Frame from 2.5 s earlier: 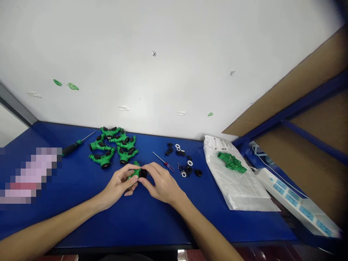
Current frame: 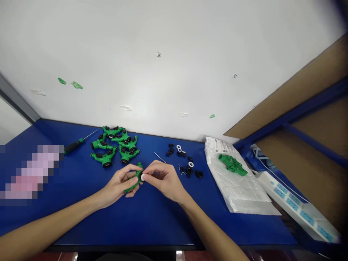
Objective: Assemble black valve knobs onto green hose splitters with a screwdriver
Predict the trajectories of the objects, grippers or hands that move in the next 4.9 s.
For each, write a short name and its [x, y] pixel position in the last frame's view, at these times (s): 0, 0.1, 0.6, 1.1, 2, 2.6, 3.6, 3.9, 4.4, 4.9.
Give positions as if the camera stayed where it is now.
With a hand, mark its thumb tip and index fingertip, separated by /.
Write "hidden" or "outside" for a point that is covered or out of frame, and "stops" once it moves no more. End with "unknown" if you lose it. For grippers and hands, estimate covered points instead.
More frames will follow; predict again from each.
white ring washer: [143, 177] [143, 176] [143, 177] [144, 178] [144, 180] [144, 181] [145, 181] [141, 178] [132, 183] [131, 180]
left hand: [140, 177]/[143, 173] [139, 176]/[142, 172] [140, 179]/[143, 175] [140, 179]/[142, 176] [140, 181]/[143, 176] [140, 181]/[143, 177] [139, 181]/[142, 176] [137, 179]/[140, 174] [133, 182]/[135, 180] [134, 177]/[135, 178]
right hand: [141, 176]/[142, 176] [140, 176]/[142, 176] [141, 179]/[145, 174] [140, 178]/[145, 174] [139, 180]/[147, 175] [141, 179]/[146, 176] [141, 182]/[145, 176] [177, 156]/[176, 154] [190, 159]/[186, 156] [191, 158]/[188, 156]

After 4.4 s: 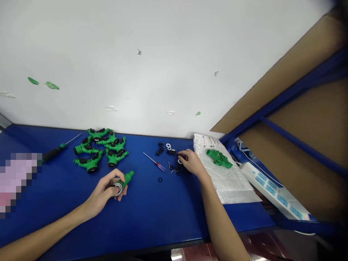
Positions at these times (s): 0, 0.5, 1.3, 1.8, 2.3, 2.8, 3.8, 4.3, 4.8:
green Y-shaped hose splitter: [122, 183] [121, 185] [121, 179] [120, 175] [131, 182] [129, 179] [128, 178] [129, 191] [131, 200]
white ring washer: [118, 188] [117, 185] [124, 178] hidden hidden hidden hidden hidden hidden
black rubber O-ring: [160, 180] [160, 180] [160, 180] [160, 180] [160, 180] [160, 180] [160, 180] [145, 174] [134, 178]
left hand: [121, 186]/[123, 184] [121, 181]/[123, 182] [130, 183]/[129, 174] [122, 170]/[127, 175] [130, 182]/[131, 178] [128, 177]/[134, 196] [129, 179]/[129, 168] [132, 186]/[136, 178] [135, 197]/[137, 185]
right hand: [180, 156]/[176, 154] [180, 155]/[178, 154] [178, 171]/[176, 165] [173, 159]/[173, 157] [136, 179]/[138, 184] [136, 181]/[134, 173] [164, 180]/[162, 177] [144, 176]/[147, 175] [136, 181]/[135, 180]

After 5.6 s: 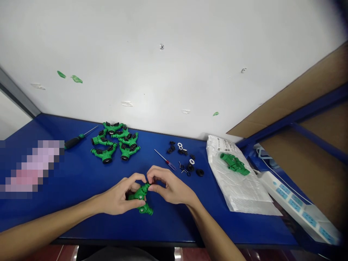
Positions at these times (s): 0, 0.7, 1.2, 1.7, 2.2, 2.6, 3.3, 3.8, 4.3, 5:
green Y-shaped hose splitter: [141, 192] [141, 191] [141, 186] [139, 181] [138, 181] [136, 182] [135, 187] [136, 188] stops
black rubber O-ring: [148, 183] [145, 171] [139, 167] [135, 164] [133, 165] [123, 171] [124, 174] hidden hidden hidden
black rubber O-ring: [169, 152] [169, 152] [169, 152] [169, 152] [169, 152] [152, 171] [152, 178] hidden hidden [143, 179]
right hand: [148, 188]/[152, 188] [148, 175]/[149, 173] [182, 150]/[179, 152] [173, 151]/[171, 153] [172, 151]/[170, 152] [153, 172]/[154, 172] [150, 187]/[153, 180] [143, 185]/[147, 182] [142, 186]/[148, 185] [143, 183]/[146, 186]

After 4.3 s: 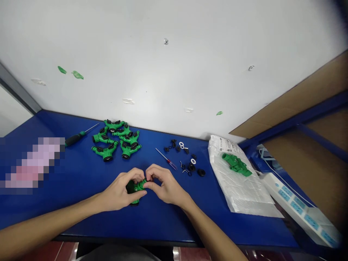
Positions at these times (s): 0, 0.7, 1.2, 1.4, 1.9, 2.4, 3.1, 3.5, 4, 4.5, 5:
green Y-shaped hose splitter: [136, 189] [136, 189] [135, 186] [135, 187] [135, 183] [134, 181] [137, 173] [134, 168] [135, 167] [138, 170] [136, 172]
black rubber O-ring: hidden hidden hidden hidden hidden [128, 166] [130, 158] [126, 158] [127, 158] [131, 160] [131, 166]
black rubber O-ring: hidden [144, 179] [143, 171] [144, 174] [143, 175] [148, 173] [153, 170] [149, 164] [149, 164] hidden hidden
black valve knob: [166, 149] [166, 149] [166, 149] [166, 149] [166, 149] [166, 149] [166, 149] [166, 149] [168, 149] [148, 166] [142, 170]
left hand: [145, 191]/[145, 183] [145, 188]/[143, 185] [143, 183]/[139, 175] [143, 186]/[143, 173] [143, 183]/[141, 177] [135, 160]/[138, 155] [140, 170]/[143, 159] [139, 170]/[138, 158] [141, 171]/[137, 160] [141, 171]/[141, 163] [142, 176]/[144, 165]
right hand: [142, 185]/[149, 184] [144, 182]/[147, 185] [145, 177]/[146, 174] [144, 176]/[142, 177] [144, 176]/[144, 179] [146, 174]/[144, 170] [156, 169]/[154, 169] [185, 151]/[183, 151] [169, 149]/[166, 144] [149, 168]/[148, 164] [139, 175]/[141, 176]

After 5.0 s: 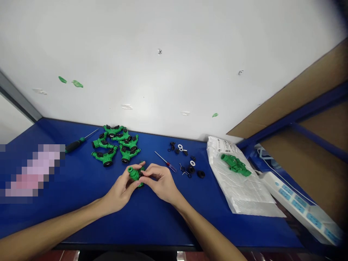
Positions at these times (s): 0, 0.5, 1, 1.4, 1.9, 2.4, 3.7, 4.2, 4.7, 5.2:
right hand: [139, 178]/[141, 180] [141, 178]/[140, 181] [142, 176]/[140, 174] [140, 177]/[141, 179] [141, 182]/[142, 183] [142, 179]/[141, 179] [144, 181]/[138, 179] [141, 179]/[137, 179] [142, 177]/[141, 177] [143, 174]/[142, 173]

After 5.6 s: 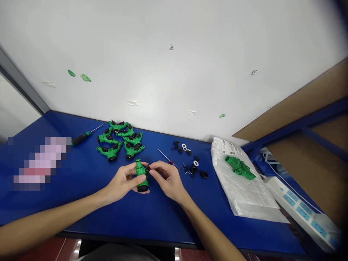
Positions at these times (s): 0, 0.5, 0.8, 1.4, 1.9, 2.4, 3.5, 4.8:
green Y-shaped hose splitter: [141, 175] [142, 182] [141, 183] [141, 179] [141, 177] [142, 176] [142, 185] [142, 176]
black rubber O-ring: [139, 162] [142, 164] [142, 165] [140, 163] [138, 162] [140, 162] [143, 167] [139, 166]
black valve knob: [147, 170] [148, 174] [148, 175] [147, 173] [147, 172] [149, 171] [148, 178] [147, 173]
left hand: [148, 175]/[150, 166] [147, 174]/[153, 173] [146, 175]/[155, 175] [146, 175]/[152, 172] [146, 177]/[151, 164] [149, 178]/[151, 162] [147, 181]/[156, 177] [147, 179]/[149, 162]
right hand: [150, 170]/[148, 169] [156, 174]/[146, 174] [156, 175]/[147, 175] [147, 179]/[145, 172] [147, 177]/[145, 170] [148, 177]/[146, 163] [150, 181]/[142, 175] [148, 176]/[143, 169]

